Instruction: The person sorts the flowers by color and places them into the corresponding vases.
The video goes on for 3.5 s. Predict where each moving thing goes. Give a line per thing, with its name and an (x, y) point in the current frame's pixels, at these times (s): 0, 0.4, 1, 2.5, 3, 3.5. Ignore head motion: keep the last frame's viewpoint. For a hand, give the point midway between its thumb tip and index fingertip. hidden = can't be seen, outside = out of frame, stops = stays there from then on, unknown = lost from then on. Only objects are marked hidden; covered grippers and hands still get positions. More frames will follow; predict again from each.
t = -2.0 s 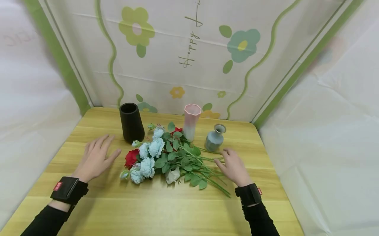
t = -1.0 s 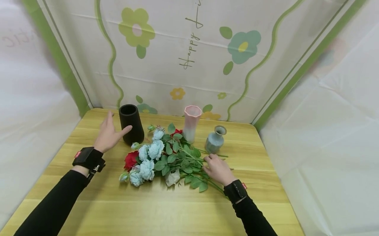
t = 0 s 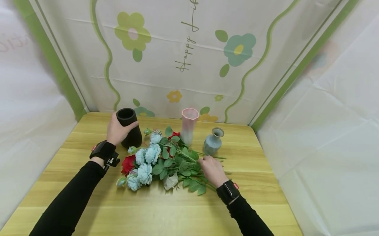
light blue flower stem: (163, 155) (163, 153) (171, 139) hidden hidden hidden
right hand: (201, 165) (202, 165) (213, 148) unknown

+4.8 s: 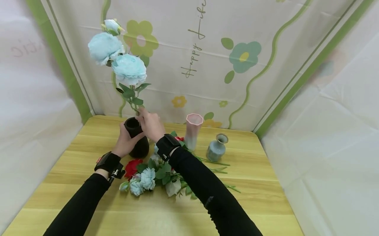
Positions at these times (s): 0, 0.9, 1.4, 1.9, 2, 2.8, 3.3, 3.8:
light blue flower stem: (128, 81) (118, 86) (97, 91) stops
light blue flower stem: (158, 149) (158, 149) (158, 149) (158, 149) (158, 149) (158, 149) (174, 149) (177, 148)
left hand: (141, 126) (136, 126) (134, 126) stops
right hand: (135, 113) (134, 120) (153, 126) (186, 150) (190, 153) (193, 165) (192, 164) (197, 162)

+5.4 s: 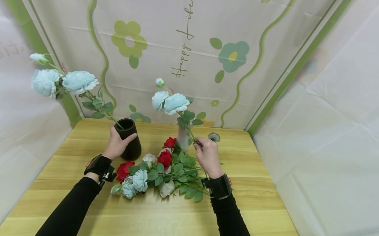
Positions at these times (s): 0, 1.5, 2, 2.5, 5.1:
light blue flower stem: (180, 112) (237, 109) (240, 116) (242, 122) hidden
right hand: (194, 142) (207, 135) unknown

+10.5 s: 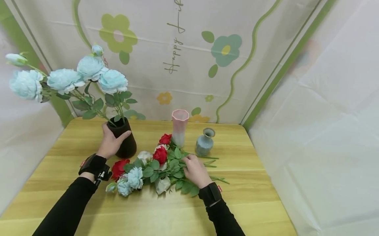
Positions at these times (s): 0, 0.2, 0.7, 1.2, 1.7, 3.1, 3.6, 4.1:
light blue flower stem: (143, 175) (143, 175) (143, 175) (143, 175) (144, 175) (150, 157) (154, 144) (158, 132)
right hand: (182, 165) (181, 167) (181, 167) (182, 168) (183, 166) (187, 155) (189, 150) (191, 147)

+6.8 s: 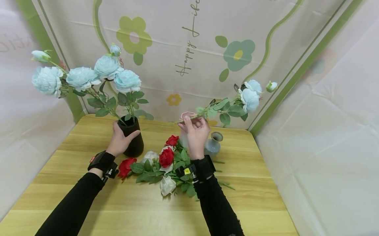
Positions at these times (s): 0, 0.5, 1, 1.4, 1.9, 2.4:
light blue flower stem: hidden (221, 105) (185, 87) (151, 86) (115, 82) (103, 106)
left hand: (126, 125) (125, 125) (126, 124) (127, 124) (130, 125) (134, 125)

